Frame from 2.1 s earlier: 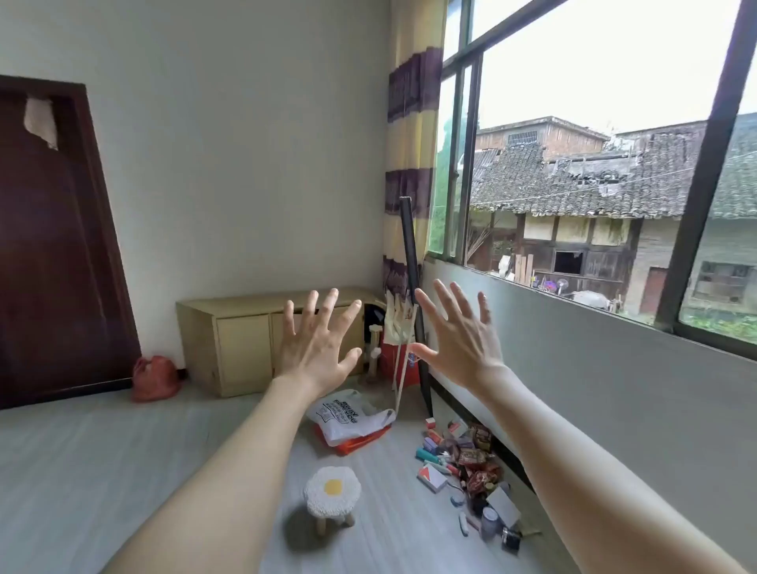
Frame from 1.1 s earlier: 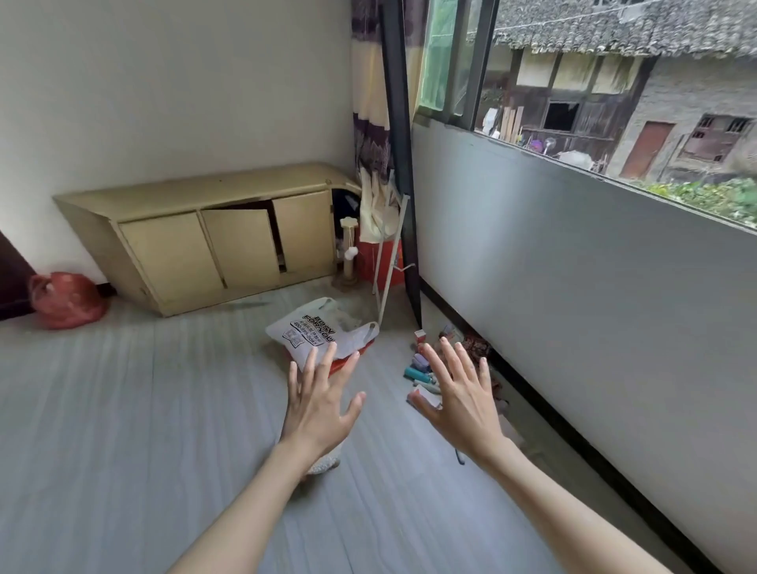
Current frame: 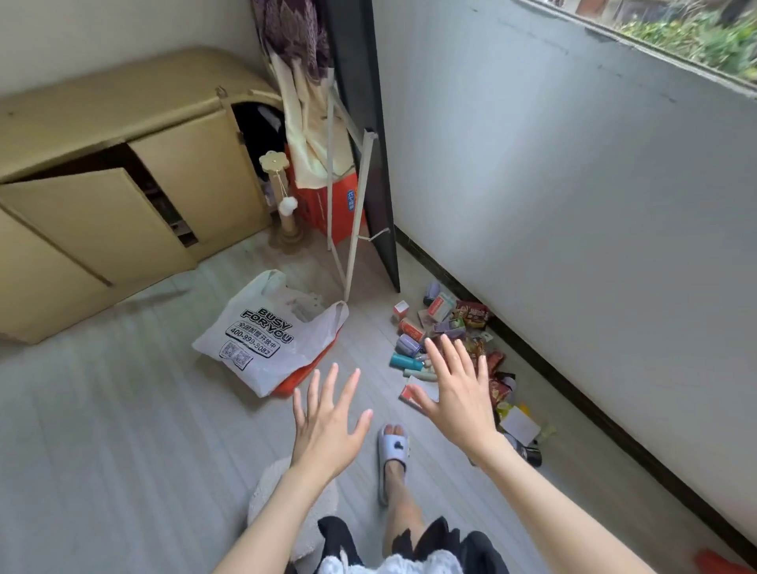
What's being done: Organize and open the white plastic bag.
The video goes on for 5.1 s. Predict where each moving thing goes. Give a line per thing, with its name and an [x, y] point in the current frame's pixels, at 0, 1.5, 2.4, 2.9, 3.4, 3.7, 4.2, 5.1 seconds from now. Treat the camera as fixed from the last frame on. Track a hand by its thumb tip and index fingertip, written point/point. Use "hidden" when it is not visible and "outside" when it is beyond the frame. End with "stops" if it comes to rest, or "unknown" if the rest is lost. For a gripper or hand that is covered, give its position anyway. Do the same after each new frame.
white plastic bag: [270, 333] [270, 333] [280, 329] [307, 316] [335, 324] [343, 333] [341, 336] [328, 332]
left hand: [366, 411]/[353, 364] [302, 336]/[305, 327] [298, 302]/[298, 305] [309, 280]/[313, 279] [332, 298]/[336, 284] [335, 294]/[337, 294] [328, 294]/[331, 294] [324, 297]/[323, 299]
right hand: [410, 383]/[427, 344] [347, 317]/[359, 311] [330, 309]/[330, 310] [298, 296]/[302, 285] [344, 294]/[336, 290] [348, 291]/[347, 292] [328, 303]/[338, 293] [343, 295]/[337, 297]

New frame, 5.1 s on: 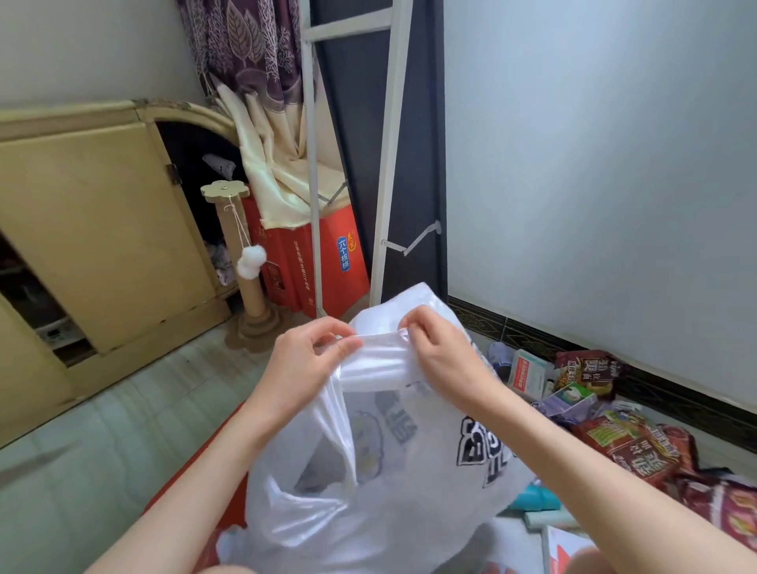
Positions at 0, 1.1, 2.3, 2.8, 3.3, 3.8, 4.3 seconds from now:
white plastic bag: [384, 444] [385, 451] [356, 458] [350, 436] [360, 447] [350, 456] [387, 455]
left hand: [360, 338]/[359, 342] [341, 325]/[352, 339] [331, 327]/[340, 332] [366, 328]/[368, 314] [333, 325]/[337, 327] [338, 323]/[321, 311] [365, 357]/[382, 321]
right hand: [410, 321]/[396, 329] [401, 345]/[396, 323] [420, 333]/[412, 330] [401, 321]/[391, 333] [429, 318]/[422, 323] [390, 324]/[376, 330] [426, 310]/[427, 326]

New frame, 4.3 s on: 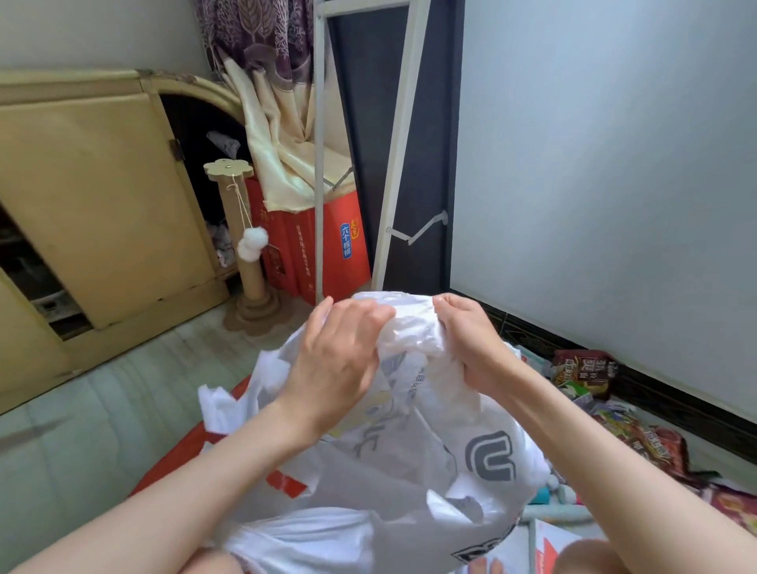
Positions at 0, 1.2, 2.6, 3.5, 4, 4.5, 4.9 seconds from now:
white plastic bag: [384, 444] [390, 425] [397, 432] [378, 424] [412, 439] [423, 422] [425, 430]
left hand: [366, 344]/[386, 308] [350, 329]/[354, 341] [333, 304]/[346, 307] [361, 337]/[333, 290] [349, 315]/[356, 313] [300, 331]/[325, 295] [325, 327]/[333, 330]
right hand: [431, 300]/[431, 316] [445, 298]/[463, 328] [469, 300]/[461, 309] [417, 287]/[417, 321] [432, 311]/[426, 286] [447, 297]/[444, 316] [497, 318]/[493, 337]

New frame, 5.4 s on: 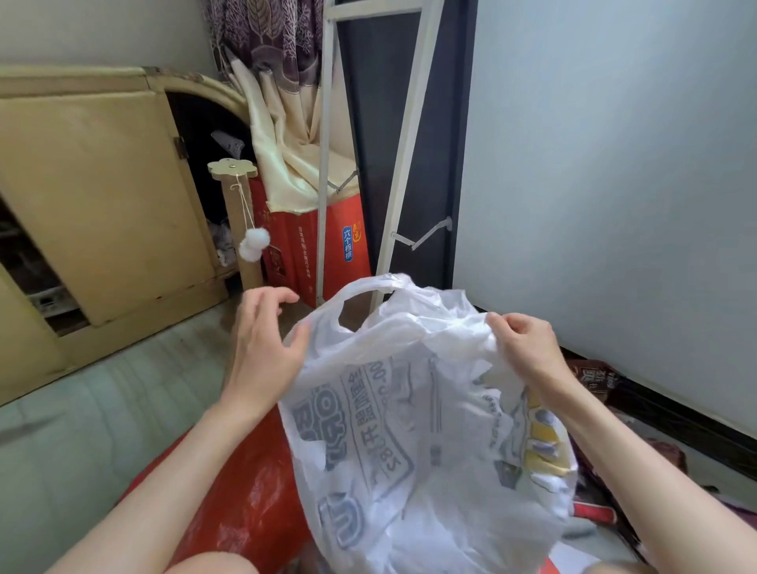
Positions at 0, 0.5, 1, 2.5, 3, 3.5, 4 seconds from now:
white plastic bag: [426, 432] [409, 444] [394, 460] [379, 471] [357, 491] [347, 481] [334, 472]
left hand: [309, 314]/[295, 294] [329, 338]/[331, 338] [335, 329]/[346, 331] [339, 343]/[338, 344] [361, 378]/[368, 371] [378, 531]/[386, 475] [366, 498]/[367, 454]
right hand: [489, 314]/[501, 340] [485, 322]/[482, 345] [386, 375]/[391, 329] [453, 355]/[489, 376] [419, 408]/[415, 384] [419, 388]/[414, 378] [422, 436]/[437, 397]

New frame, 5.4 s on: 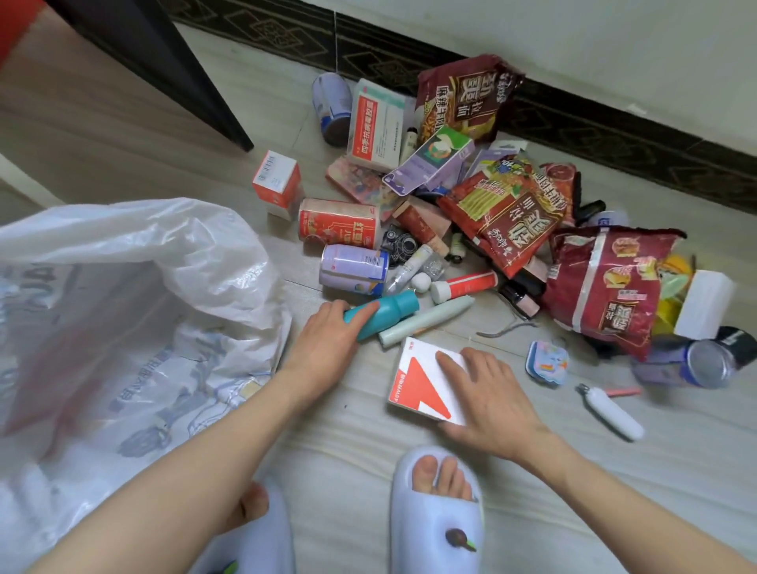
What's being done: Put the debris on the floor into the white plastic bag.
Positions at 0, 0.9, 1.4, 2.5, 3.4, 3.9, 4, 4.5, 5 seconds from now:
white plastic bag: [130, 349] [130, 349] [130, 349] [130, 349] [130, 349] [130, 349] [130, 349] [111, 346] [104, 357]
teal bottle: [381, 314] [132, 348] [166, 366] stops
flat white and orange box: [431, 381] [170, 293] [183, 321] stops
lavender drink can: [354, 270] [354, 270] [354, 270] [349, 298] [80, 389] stops
pale green tube: [426, 321] [426, 321] [426, 321] [404, 337] [165, 332] [138, 376] stops
left hand: [351, 338]/[372, 298] [159, 383]/[135, 346] [206, 418]/[168, 373] [336, 332]/[349, 283] [65, 438]/[57, 388] outside outside outside outside
right hand: [443, 429]/[448, 363] [134, 325]/[189, 281] [213, 348]/[218, 309] [420, 357]/[423, 338] [154, 342]/[162, 330] [111, 348]/[113, 328] [122, 303]/[109, 269] [125, 156]/[165, 174] [185, 178]/[189, 150]

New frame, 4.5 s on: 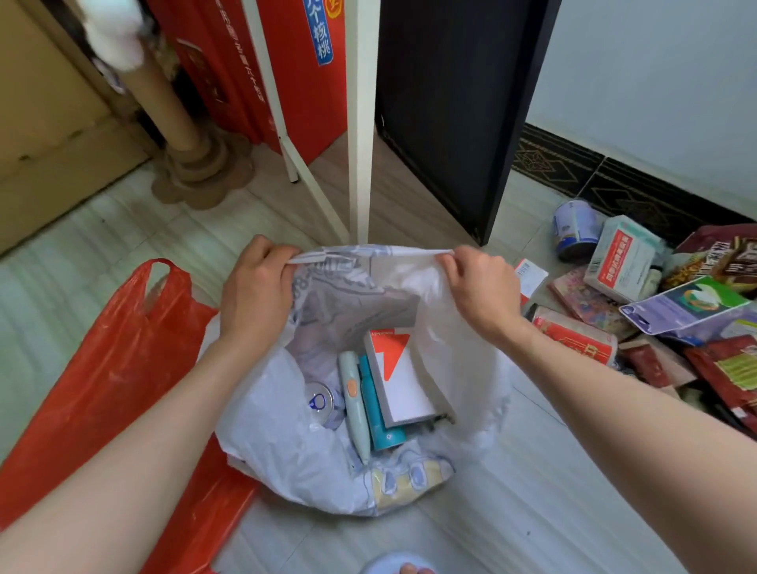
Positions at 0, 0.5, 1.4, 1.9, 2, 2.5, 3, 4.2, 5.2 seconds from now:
small red and white carton: [529, 279] [531, 287] [535, 301] [483, 359] [440, 375] [330, 334] [337, 322] [353, 319] [353, 319]
red can with white lid: [574, 337] [569, 338] [561, 339] [610, 401] [561, 400] [444, 303] [442, 314] [451, 315] [451, 315]
small clear bottle: [632, 408] [632, 408] [632, 408] [632, 408] [632, 408] [632, 408] [632, 408] [632, 408] [417, 353]
red tube with white cap: [701, 454] [701, 454] [701, 454] [701, 454] [701, 454] [701, 454] [701, 454] [701, 454] [490, 369]
left hand: [288, 262]/[294, 252] [334, 307]/[335, 265] [530, 286]/[545, 266] [505, 391]/[476, 311] [461, 404]/[434, 328] [321, 351]/[332, 307] [345, 342]/[336, 305] [609, 481]/[616, 432] [425, 348]/[419, 342]
right hand: [448, 247]/[459, 264] [500, 280]/[502, 256] [576, 382]/[584, 332] [625, 412]/[634, 367] [572, 410]/[584, 358] [424, 312]/[446, 263] [427, 321]/[440, 283] [702, 500]/[698, 459] [484, 346]/[482, 341]

